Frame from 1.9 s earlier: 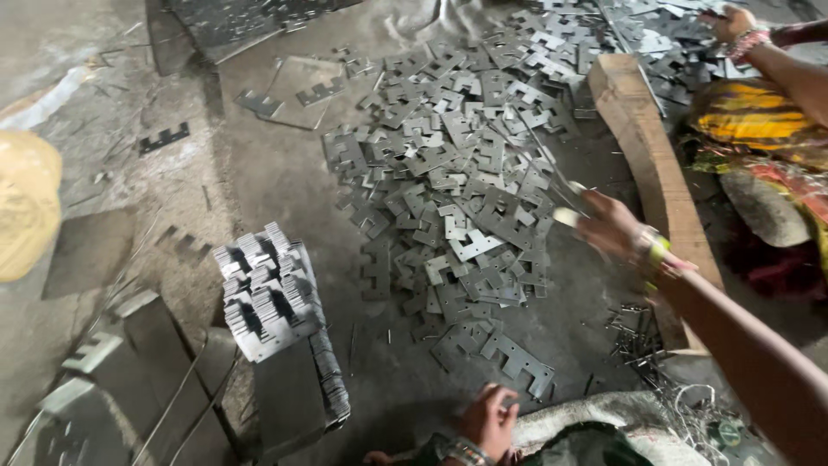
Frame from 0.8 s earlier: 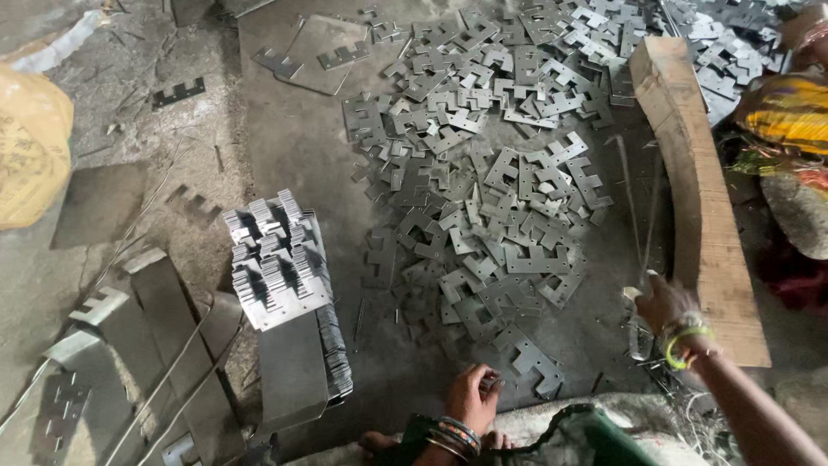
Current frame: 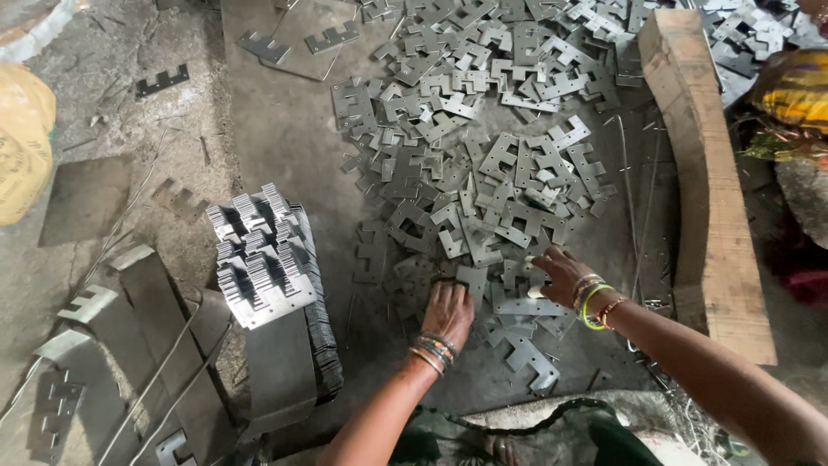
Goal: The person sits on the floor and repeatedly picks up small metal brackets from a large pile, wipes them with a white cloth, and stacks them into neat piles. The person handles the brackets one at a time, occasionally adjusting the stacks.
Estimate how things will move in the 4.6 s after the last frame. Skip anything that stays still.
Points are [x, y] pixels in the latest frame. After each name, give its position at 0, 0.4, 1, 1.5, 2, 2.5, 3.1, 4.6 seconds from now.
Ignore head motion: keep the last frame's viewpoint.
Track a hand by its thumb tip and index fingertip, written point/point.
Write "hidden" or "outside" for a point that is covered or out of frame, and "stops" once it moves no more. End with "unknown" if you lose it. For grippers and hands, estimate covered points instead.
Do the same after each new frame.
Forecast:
bunch of E-shaped metal plates: [471, 285] [465, 304] [465, 335] [440, 315] [425, 327] [446, 337] [445, 327] [468, 337]
left hand: [467, 306]/[466, 296] [467, 299]/[466, 293] [427, 314]/[445, 309] [446, 320]/[425, 297] [434, 314]/[435, 307] [435, 311]/[437, 305] [419, 311]/[449, 306] [456, 314]/[463, 301]
right hand: [535, 291]/[526, 255] [540, 284]/[528, 248] [535, 283]/[528, 262] [534, 295]/[516, 277] [491, 302]/[468, 280] [510, 319]/[499, 284] [517, 301]/[503, 274] [481, 330]/[458, 316]

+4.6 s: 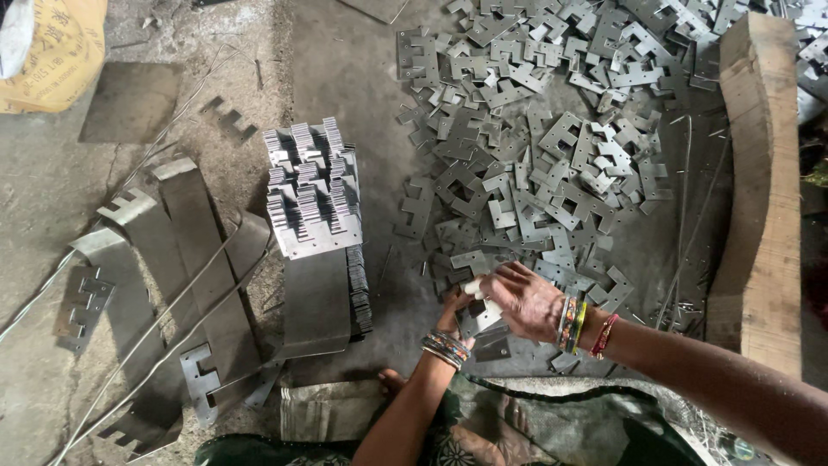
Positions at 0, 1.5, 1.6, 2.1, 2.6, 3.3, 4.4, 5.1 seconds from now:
bunch of E-shaped metal plates: [481, 311] [473, 296] [473, 294] [457, 290] [443, 289] [465, 306] [462, 315] [470, 316]
left hand: [474, 286]/[482, 276] [487, 285]/[473, 264] [487, 282]/[466, 266] [454, 285]/[442, 272] [458, 284]/[459, 283] [460, 288]/[463, 288] [456, 281]/[462, 281] [456, 281]/[478, 290]
right hand: [502, 304]/[484, 286] [505, 307]/[500, 286] [522, 286]/[525, 262] [600, 235]/[612, 197] [556, 293]/[546, 278] [531, 293]/[531, 268] [560, 293]/[551, 274] [563, 299]/[555, 270]

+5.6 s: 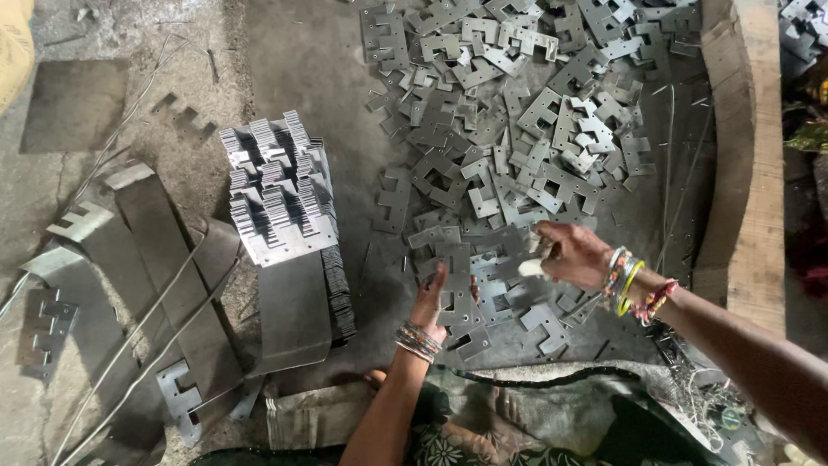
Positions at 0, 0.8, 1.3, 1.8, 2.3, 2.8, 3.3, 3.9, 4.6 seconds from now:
bunch of E-shaped metal plates: [459, 306] [456, 300] [454, 301] [463, 298] [436, 290] [420, 296] [423, 292] [426, 293] [409, 293]
left hand: [442, 269]/[463, 276] [440, 267]/[461, 273] [441, 267]/[460, 271] [419, 266]/[431, 272] [434, 265]/[441, 258] [377, 266]/[428, 272] [392, 269]/[439, 276] [389, 271]/[402, 263] [392, 279]/[421, 283]
right hand: [548, 265]/[540, 242] [603, 274]/[575, 251] [604, 278]/[576, 258] [547, 282]/[540, 248] [544, 282]/[547, 266] [466, 288]/[478, 244] [480, 274]/[495, 256] [490, 294]/[475, 266] [452, 269]/[437, 228]

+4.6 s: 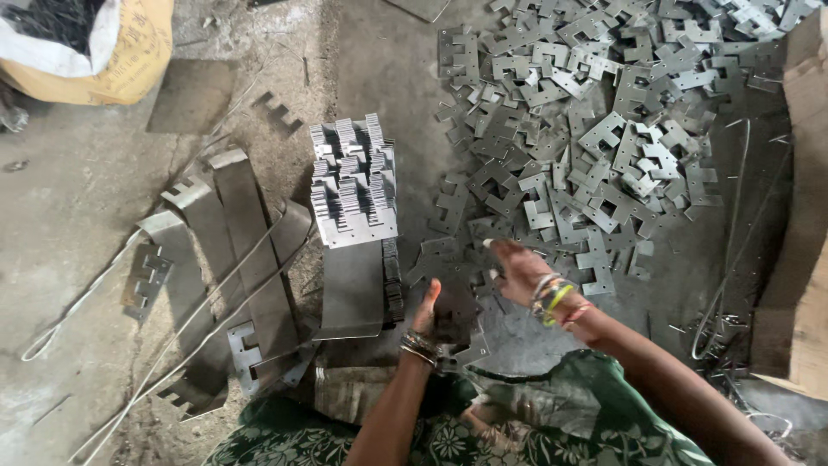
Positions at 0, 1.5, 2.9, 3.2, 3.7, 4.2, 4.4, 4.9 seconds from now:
bunch of E-shaped metal plates: [449, 298] [467, 298] [478, 306] [479, 302] [496, 306] [501, 298] [510, 300] [485, 300]
left hand: [434, 282]/[462, 290] [429, 271]/[455, 268] [445, 274]/[479, 276] [464, 281]/[491, 283] [482, 284]/[506, 283] [492, 282]/[507, 285] [501, 286]/[510, 284] [448, 274]/[484, 266]
right hand: [494, 279]/[485, 238] [530, 268]/[532, 246] [581, 317]/[595, 278] [602, 295]/[601, 276] [597, 297]/[573, 276] [613, 303]/[609, 279] [557, 300]/[557, 275] [574, 281]/[581, 259]

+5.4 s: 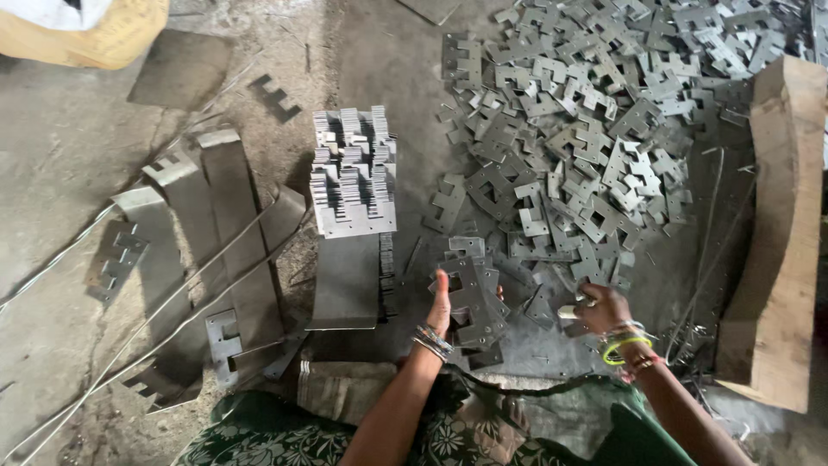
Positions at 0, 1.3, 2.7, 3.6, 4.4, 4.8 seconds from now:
bunch of E-shaped metal plates: [474, 306] [383, 243] [364, 238] hidden hidden hidden
stacked row of E-shaped metal plates: [354, 172] [354, 172] [354, 172] [357, 173] [350, 155] [353, 160]
left hand: [436, 268]/[483, 278] [387, 280]/[363, 242] [301, 214]/[327, 206] [391, 297]/[375, 296] [287, 155]/[289, 150] [303, 149]/[316, 155]
right hand: [572, 305]/[575, 288] [392, 262]/[390, 209] [376, 269]/[401, 209] [381, 240]/[374, 209] [368, 216]/[406, 159] [368, 221]/[407, 160]

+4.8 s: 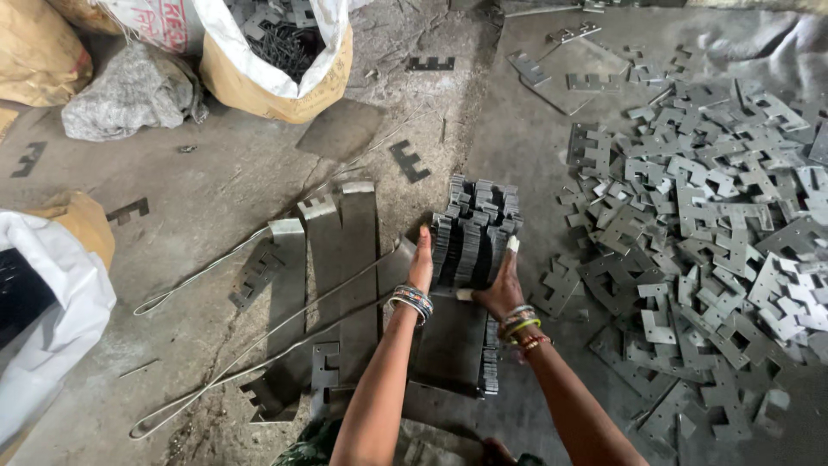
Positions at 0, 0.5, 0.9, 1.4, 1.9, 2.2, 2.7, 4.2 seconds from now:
stacked row of E-shaped metal plates: [474, 238] [474, 236] [476, 239] [476, 239] [476, 236] [477, 238] [478, 228] [479, 219]
wide bent sheet-metal strip: [450, 344] [450, 344] [450, 344] [450, 344] [450, 344] [450, 344] [450, 344] [459, 317]
left hand: [423, 218]/[429, 221] [436, 197]/[439, 197] [463, 175]/[455, 178] [462, 183]/[453, 205] [462, 200]/[431, 206] [457, 197]/[442, 210] [458, 255]/[431, 249] [465, 371]/[473, 365]
right hand: [465, 293]/[514, 241] [467, 243]/[518, 209] [467, 240]/[523, 214] [458, 303]/[485, 234] [464, 305]/[481, 247] [460, 305]/[480, 241] [459, 291]/[478, 231] [473, 270]/[464, 233]

